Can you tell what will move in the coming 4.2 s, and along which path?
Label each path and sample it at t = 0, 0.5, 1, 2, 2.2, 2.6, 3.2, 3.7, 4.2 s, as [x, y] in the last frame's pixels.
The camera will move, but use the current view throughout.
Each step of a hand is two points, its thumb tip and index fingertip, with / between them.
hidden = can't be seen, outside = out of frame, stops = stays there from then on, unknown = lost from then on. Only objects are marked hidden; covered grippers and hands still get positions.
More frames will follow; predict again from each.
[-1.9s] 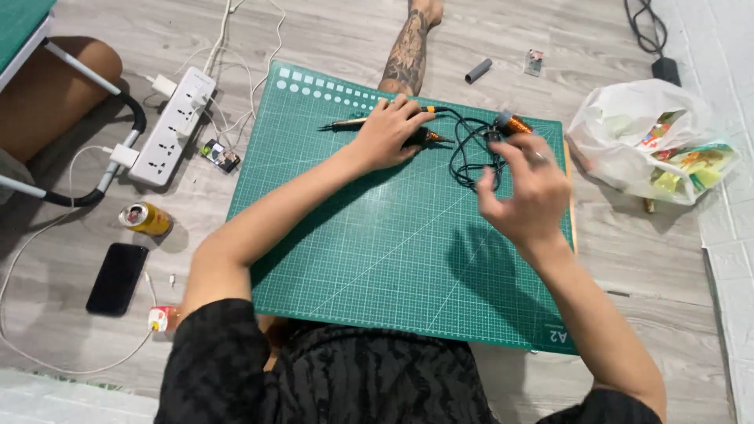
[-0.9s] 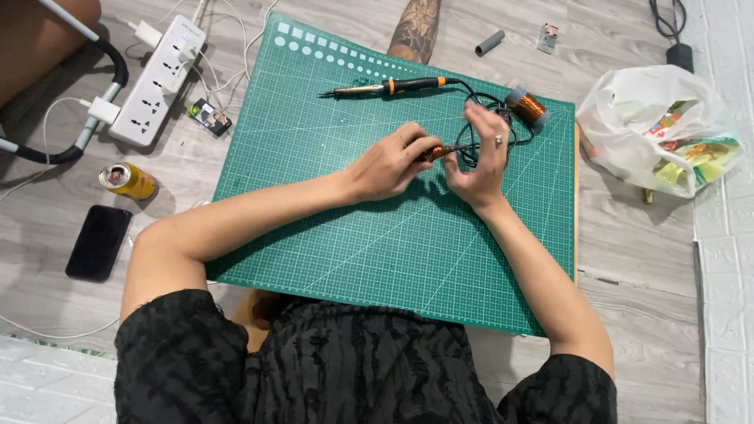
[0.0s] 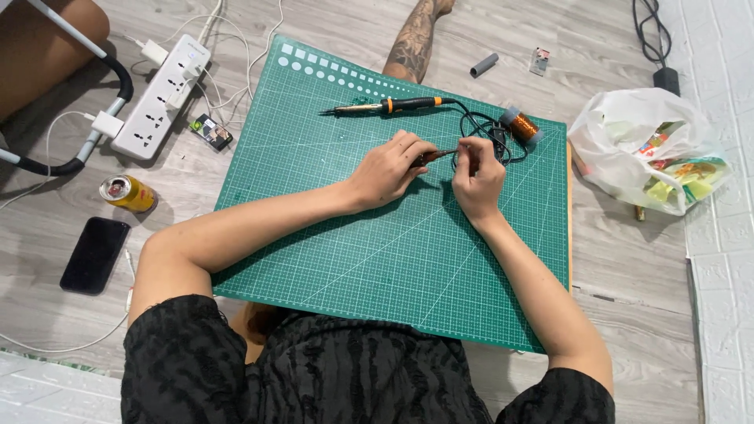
dark-handled screwdriver wound with copper wire: [425, 157] [413, 141] [409, 140] [424, 175] [420, 167] [408, 149] [414, 161] [413, 155] [423, 159]
left hand: [429, 164]/[436, 149] [419, 149]/[424, 130] [417, 146]/[421, 129] [428, 181]/[436, 162] [426, 173]/[430, 160] [414, 154]/[418, 143] [420, 164]/[419, 157] [418, 160]/[421, 151] [426, 163]/[436, 149]
right hand: [465, 146]/[459, 141] [443, 165]/[433, 166] [445, 164]/[430, 166] [444, 158]/[442, 150] [443, 158]/[441, 153] [439, 152]/[431, 150] [435, 161]/[430, 156] [434, 161]/[427, 159] [439, 158]/[434, 159]

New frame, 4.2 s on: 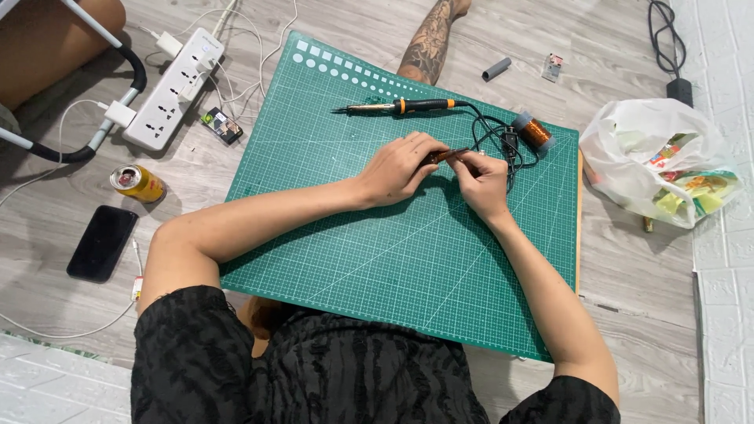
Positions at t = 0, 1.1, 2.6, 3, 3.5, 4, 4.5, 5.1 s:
right hand: [450, 157]/[444, 158] [446, 159]/[441, 158] [451, 160]/[452, 147] [455, 155]/[449, 140] stops

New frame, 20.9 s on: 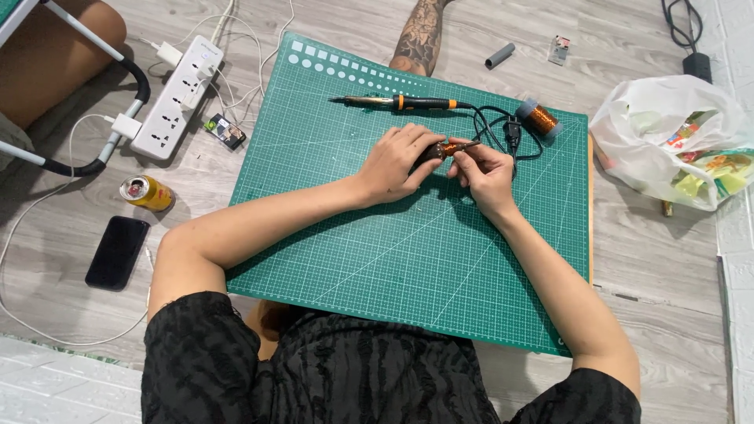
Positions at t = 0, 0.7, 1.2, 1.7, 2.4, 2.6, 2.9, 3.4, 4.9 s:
dark-handled screwdriver wound with copper wire: [442, 148] [442, 147] [441, 147] [441, 147] [441, 145] [437, 149] [439, 146] [439, 148] [426, 171]
left hand: [442, 160]/[443, 137] [439, 157]/[444, 136] [437, 157]/[443, 133] [436, 161]/[440, 132] [439, 159]/[439, 136] [434, 160]/[437, 135] [438, 157]/[439, 137] [439, 160]/[444, 135] [444, 170]/[436, 165]
right hand: [456, 151]/[450, 136] [458, 149]/[450, 133] [458, 146]/[451, 132] [456, 145]/[449, 135] [457, 146]/[449, 136] [454, 148]/[450, 142] [458, 146]/[451, 135] [456, 145]/[449, 135] [441, 168]/[437, 171]

